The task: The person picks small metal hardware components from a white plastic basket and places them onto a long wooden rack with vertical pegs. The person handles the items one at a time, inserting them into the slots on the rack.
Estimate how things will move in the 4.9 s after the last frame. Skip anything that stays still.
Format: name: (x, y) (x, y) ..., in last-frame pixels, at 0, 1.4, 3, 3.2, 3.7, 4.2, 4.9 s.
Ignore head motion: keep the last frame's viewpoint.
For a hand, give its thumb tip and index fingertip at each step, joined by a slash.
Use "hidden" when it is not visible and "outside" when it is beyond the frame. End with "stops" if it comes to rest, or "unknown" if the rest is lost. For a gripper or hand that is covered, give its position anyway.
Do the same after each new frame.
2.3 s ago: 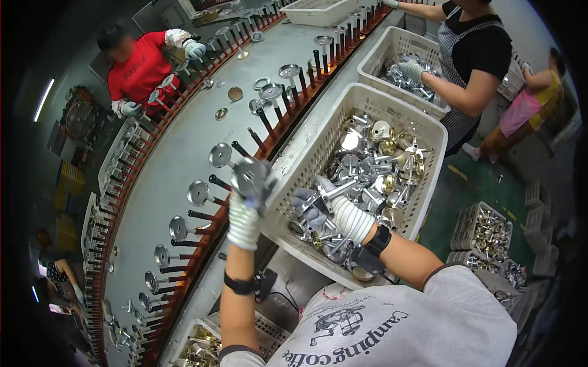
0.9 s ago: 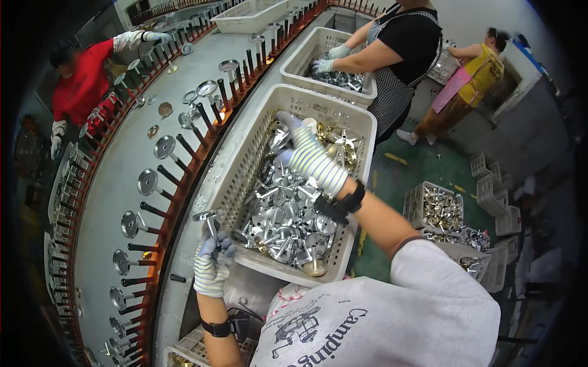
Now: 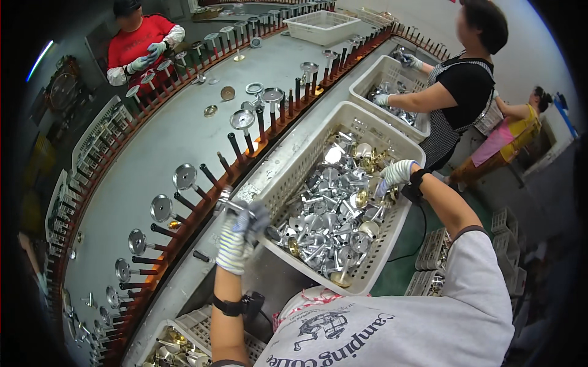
silver stemmed metal disc: (228, 203) (168, 227) (168, 227) (168, 227) (168, 227) (168, 227) hidden
gold stemmed metal disc: hidden (291, 189) (186, 201) stops
gold stemmed metal disc: hidden (327, 163) (326, 163) (303, 181) (206, 157) (193, 165) (126, 274)
gold stemmed metal disc: hidden (403, 164) (358, 166) (356, 161) (350, 146) (351, 162) (268, 207)
left hand: (247, 209)/(246, 205) (285, 210)/(260, 179) (205, 215)/(198, 207) (260, 209)/(260, 200) (220, 164)/(219, 159) (203, 172)/(197, 173) (262, 212)/(264, 204)
right hand: (379, 196)/(375, 188) (300, 182)/(282, 190) (298, 189)/(287, 184) (287, 204)/(283, 188) (289, 192)/(286, 188) (291, 191)/(280, 190) (293, 221)/(280, 209)

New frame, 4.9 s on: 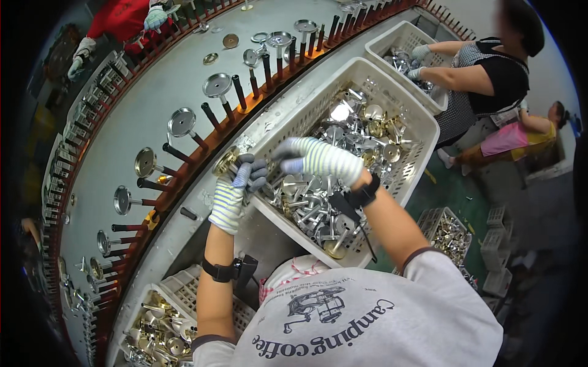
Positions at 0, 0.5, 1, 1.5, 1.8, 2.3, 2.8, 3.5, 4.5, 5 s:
gold stemmed metal disc: (227, 162) (175, 166) (153, 109) (137, 108) (137, 108) (137, 108) (137, 108) (137, 108) hidden hidden
silver stemmed metal disc: hidden hidden hidden hidden (321, 118) (249, 88) (170, 114) (119, 145) stops
silver stemmed metal disc: hidden hidden hidden (312, 123) (328, 145) (277, 164) (292, 141) (291, 115) (177, 115) (177, 115)
silver stemmed metal disc: hidden hidden hidden (331, 154) (344, 180) (315, 198) (337, 176) (320, 180) (362, 139) (299, 140)
gold stemmed metal disc: hidden hidden hidden hidden hidden hidden hidden hidden (329, 143) (363, 175)
gold stemmed metal disc: hidden hidden hidden hidden hidden (306, 149) (316, 139) (310, 141) (337, 120) (316, 132)
left hand: (250, 167)/(254, 158) (236, 162)/(246, 158) (197, 122)/(193, 120) (207, 151)/(193, 140) (282, 161)/(281, 148) (239, 107)/(240, 97) (184, 124)/(182, 122) (281, 141)/(281, 123) (233, 140)/(211, 121) (295, 160)/(288, 138)
right hand: (285, 179)/(272, 164) (292, 208)/(274, 195) (298, 203)/(291, 187) (325, 136)/(307, 127) (334, 154)/(300, 146) (303, 156)/(289, 156) (314, 142)/(299, 142) (306, 146)/(288, 149) (336, 121)/(320, 125) (317, 134)/(305, 137)

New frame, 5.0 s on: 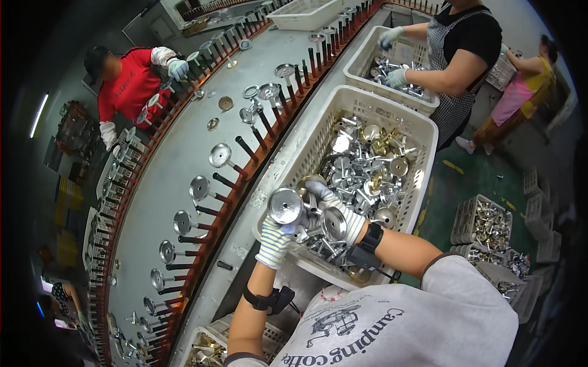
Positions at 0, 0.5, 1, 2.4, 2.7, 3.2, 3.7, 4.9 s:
silver stemmed metal disc: (285, 206) (261, 188) (201, 172) (179, 246) (179, 246) (179, 246) (179, 246) hidden
gold stemmed metal disc: (334, 223) (304, 195) (306, 198) (205, 175) (204, 179) (192, 213) stops
gold stemmed metal disc: (311, 183) (321, 154) (316, 175) (267, 228) (300, 220) (214, 268) (195, 249) (149, 283)
left hand: (298, 212)/(290, 194) (267, 193)/(263, 180) (211, 176)/(208, 175) (225, 173)/(223, 168) (214, 179)/(211, 186) (281, 226)/(280, 212) (261, 221)/(266, 216) (218, 214)/(208, 211)
right hand: (311, 185)/(303, 190) (310, 178)/(300, 187) (315, 178)/(307, 183) (297, 204)/(297, 181) (303, 192)/(302, 174) (282, 224)/(281, 194) (318, 239)/(301, 226) (315, 182)/(305, 181)

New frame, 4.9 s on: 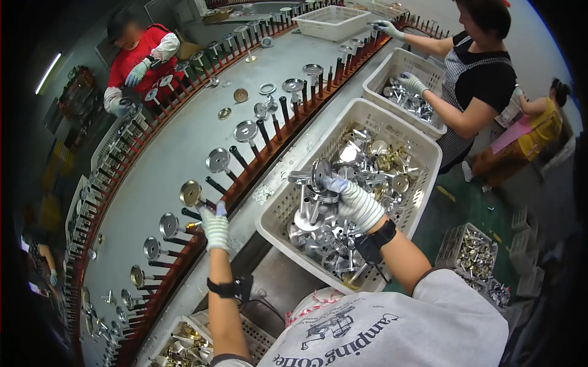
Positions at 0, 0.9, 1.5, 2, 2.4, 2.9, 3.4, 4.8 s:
silver stemmed metal disc: (301, 181) (211, 154) (198, 178) (198, 178) (198, 178) (198, 178) (198, 178) hidden
silver stemmed metal disc: (321, 174) (322, 175) (317, 175) (280, 203) (274, 207) (236, 212) (180, 203) (166, 246)
silver stemmed metal disc: (308, 218) (330, 193) (348, 189) (350, 191) (318, 203) (300, 216) hidden (304, 227)
left hand: (220, 200)/(209, 196) (225, 164)/(222, 160) (274, 198)/(260, 179) (286, 214)/(285, 199) (289, 216)/(290, 210) (254, 212)/(257, 206) (192, 200)/(188, 197) (279, 234)/(273, 229)
right hand: (330, 178)/(319, 177) (328, 172)/(317, 179) (322, 175)/(307, 187) (326, 192)/(308, 181) (319, 190)/(300, 181) (299, 224)/(291, 218) (316, 241)/(306, 234) (316, 201)/(294, 199)

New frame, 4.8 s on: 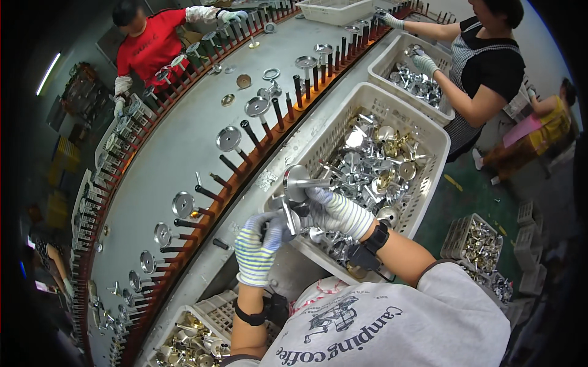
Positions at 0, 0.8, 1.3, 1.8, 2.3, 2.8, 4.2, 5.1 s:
silver stemmed metal disc: (289, 218) (165, 212) (146, 252) (146, 252) (146, 252) (146, 252) hidden hidden
silver stemmed metal disc: hidden (263, 195) (253, 214) (179, 189) (160, 227) (160, 227) (160, 227) hidden
silver stemmed metal disc: (299, 182) (299, 181) (280, 201) (282, 198) (281, 200) (239, 185) (196, 176) (196, 176)
silver stemmed metal disc: hidden hidden (312, 184) (318, 186) (323, 187) (332, 194) (253, 205) (196, 159)
left hand: (275, 223)/(270, 218) (179, 214)/(177, 213) (260, 225)/(258, 214) (199, 188)/(198, 182) (210, 205)/(202, 202) (258, 185)/(259, 176) (276, 204)/(282, 193) (210, 172)/(207, 167)
right hand: (314, 189)/(292, 186) (320, 182)/(304, 180) (302, 200)/(287, 195) (304, 195)/(290, 191) (296, 199)/(290, 195) (301, 192)/(296, 179) (336, 186)/(328, 180) (332, 188)/(324, 170)

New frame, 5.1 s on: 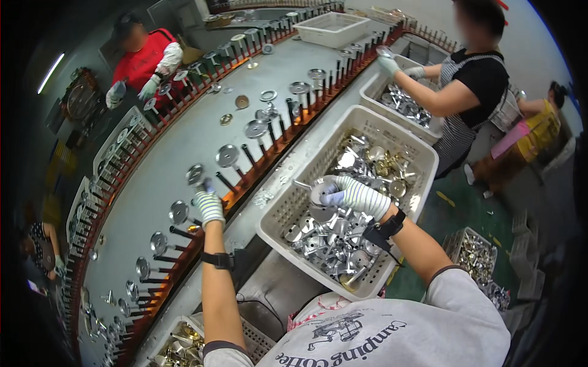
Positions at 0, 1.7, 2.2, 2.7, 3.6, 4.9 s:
silver stemmed metal disc: (196, 174) (162, 222) (162, 222) (162, 222) hidden hidden
silver stemmed metal disc: (322, 195) (202, 179) (170, 231) (170, 231) (170, 231) hidden
silver stemmed metal disc: hidden (327, 185) (314, 189) (267, 174) (199, 195) (199, 195)
silver stemmed metal disc: hidden hidden (314, 220) (307, 218) (294, 213) (257, 230)
left hand: (207, 188)/(204, 183) (206, 193)/(200, 190) (233, 215)/(216, 203) (258, 194)/(254, 185) (276, 231)/(263, 210) (270, 238)/(270, 231)
right hand: (325, 203)/(317, 187) (331, 203)/(321, 200) (313, 205)/(303, 207) (317, 213)/(303, 202) (300, 207)/(292, 195) (308, 240)/(303, 236)

